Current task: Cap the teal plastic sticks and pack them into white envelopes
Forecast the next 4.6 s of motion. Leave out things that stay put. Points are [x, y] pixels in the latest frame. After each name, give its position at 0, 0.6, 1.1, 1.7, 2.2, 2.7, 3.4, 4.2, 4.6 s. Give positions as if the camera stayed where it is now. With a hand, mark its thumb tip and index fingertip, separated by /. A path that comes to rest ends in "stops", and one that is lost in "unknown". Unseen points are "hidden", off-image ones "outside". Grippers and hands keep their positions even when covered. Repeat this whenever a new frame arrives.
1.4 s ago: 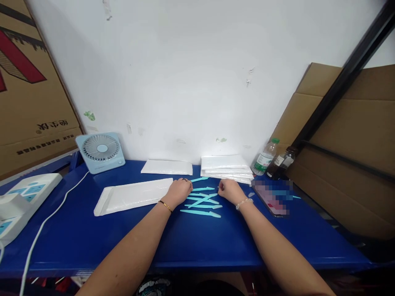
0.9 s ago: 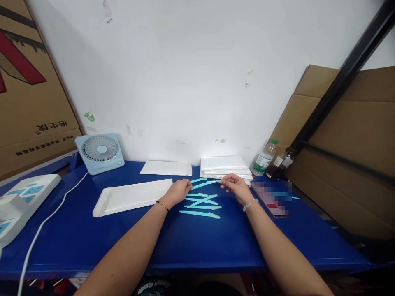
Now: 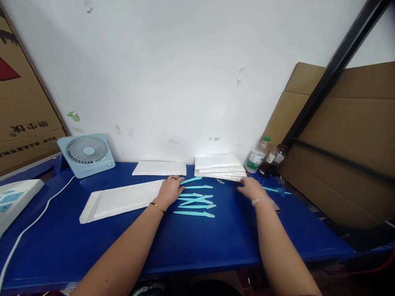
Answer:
teal plastic stick: [190, 180] [192, 186] [195, 186] [197, 185] [198, 185] [195, 189] hidden hidden hidden
left hand: [184, 186]/[185, 180] [181, 186]/[181, 190] [185, 186]/[184, 191] [186, 185]/[185, 191] [187, 185]/[186, 190] [182, 182]/[183, 182] [185, 188]/[184, 191] [187, 186]/[186, 191] [196, 211]/[193, 182]
right hand: [240, 187]/[239, 185] [219, 187]/[220, 187] [216, 179]/[215, 182] [213, 178]/[214, 184] [213, 178]/[214, 184] [224, 178]/[223, 180] [218, 185]/[216, 184] [211, 183]/[213, 183] [207, 193]/[205, 181]

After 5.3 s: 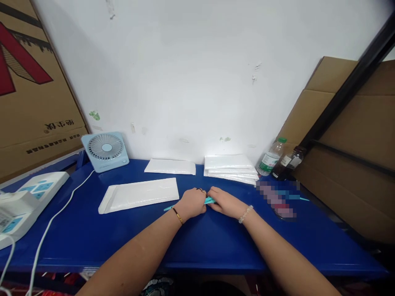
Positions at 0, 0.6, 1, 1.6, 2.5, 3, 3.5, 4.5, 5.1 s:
white padded envelope: [139, 194] [139, 194] [139, 194] [138, 198] [185, 182] [195, 189] [208, 176] [199, 189] [226, 159]
bunch of teal plastic sticks: [206, 201] [197, 172] [194, 189] [216, 180] [222, 178] [258, 168] [243, 155] hidden hidden
left hand: [204, 205]/[204, 201] [203, 176]/[203, 169] [207, 183]/[203, 189] [180, 208]/[183, 172] [167, 180]/[147, 171] [202, 197]/[204, 175] [216, 184]/[211, 166] [199, 189]/[201, 180] [183, 178]/[177, 170]
right hand: [211, 205]/[207, 201] [206, 162]/[203, 142] [198, 175]/[196, 159] [205, 182]/[202, 180] [210, 184]/[219, 189] [242, 164]/[239, 173] [228, 150]/[217, 154] [210, 177]/[210, 170] [243, 157]/[248, 154]

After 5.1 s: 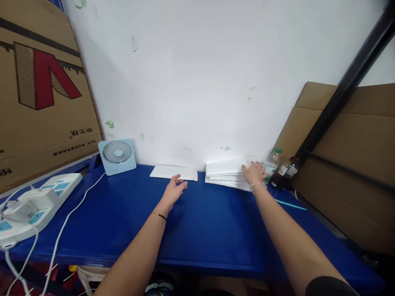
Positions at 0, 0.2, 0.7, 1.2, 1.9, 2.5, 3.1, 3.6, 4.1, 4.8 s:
white padded envelope: [227, 167] [228, 166] [228, 166] [228, 166] [228, 166] [229, 166] [221, 166] [182, 161] [178, 159] [178, 159]
white padded envelope: [175, 173] [175, 173] [176, 177] [185, 179] [180, 160] [150, 199] stops
stack of white envelopes: [230, 175] [230, 175] [230, 175] [230, 175] [230, 175] [230, 173] [222, 173] [183, 167] [180, 165] [180, 165]
bunch of teal plastic sticks: hidden hidden hidden hidden [197, 200] [208, 203] stops
left hand: [187, 182]/[182, 175] [181, 180]/[176, 176] [174, 175]/[174, 177] [183, 165]/[176, 162] [191, 153]/[180, 136] [176, 194]/[173, 182] [166, 179]/[164, 174] [166, 181]/[163, 176] [171, 184]/[171, 180] [202, 185]/[200, 189]
right hand: [242, 165]/[247, 163] [207, 173]/[207, 166] [195, 185]/[192, 185] [212, 212]/[209, 185] [205, 208]/[202, 192] [240, 177]/[245, 170] [237, 173]/[242, 173] [198, 170]/[202, 169] [207, 188]/[203, 186] [222, 192]/[223, 193]

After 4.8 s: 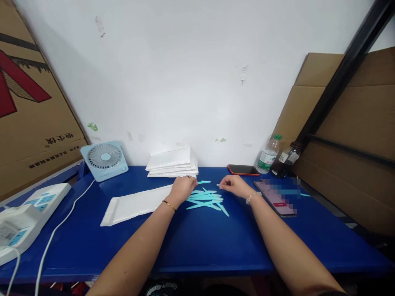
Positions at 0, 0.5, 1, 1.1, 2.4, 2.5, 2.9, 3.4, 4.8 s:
left hand: [197, 183]/[196, 187] [202, 193]/[199, 192] [193, 188]/[192, 185] [193, 192]/[192, 190] [195, 189]/[193, 190] [193, 188]/[192, 187] [201, 199]/[199, 199] [196, 191]/[195, 188] [198, 192]/[197, 194]
right hand: [219, 188]/[220, 189] [213, 192]/[214, 192] [221, 184]/[221, 184] [219, 184]/[219, 186] [221, 190]/[223, 191] [221, 189]/[223, 190] [215, 200]/[217, 199] [223, 209]/[226, 204] [216, 193]/[219, 195]

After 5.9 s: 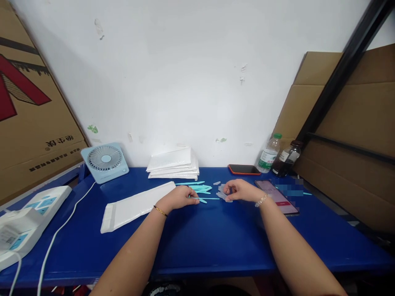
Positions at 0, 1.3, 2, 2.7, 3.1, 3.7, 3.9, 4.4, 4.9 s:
teal plastic stick: hidden hidden hidden hidden hidden [199, 188] [200, 184] [202, 181] [202, 181]
small clear plastic cap: hidden hidden hidden hidden hidden [225, 185] [225, 176] [219, 174] [219, 176]
left hand: [200, 200]/[198, 202] [192, 189]/[191, 189] [191, 183]/[191, 185] [193, 184]/[192, 187] [194, 186]/[193, 182] [191, 187]/[191, 189] [192, 184]/[192, 186] stops
right hand: [224, 197]/[225, 194] [218, 181]/[219, 178] [216, 180]/[216, 179] [215, 182]/[214, 181] [213, 182]/[212, 181] [227, 185]/[228, 185] [225, 178]/[224, 176] [221, 173]/[223, 174] [222, 172]/[223, 176]

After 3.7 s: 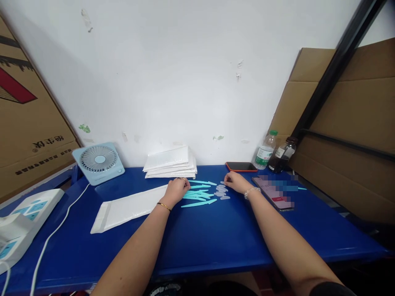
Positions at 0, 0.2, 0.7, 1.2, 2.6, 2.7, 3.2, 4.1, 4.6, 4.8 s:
teal plastic stick: [197, 187] [198, 183] [200, 179] [200, 180] hidden hidden hidden hidden hidden hidden
small clear plastic cap: [223, 183] [223, 174] [217, 173] [217, 174] hidden hidden hidden hidden hidden hidden
right hand: [225, 183]/[226, 183] [223, 176]/[222, 174] [219, 171]/[220, 172] [220, 170]/[221, 174] [220, 182]/[220, 182] [218, 181]/[217, 181] [213, 180]/[211, 181] [225, 190]/[224, 190] [223, 188]/[223, 188] [223, 187]/[221, 188]

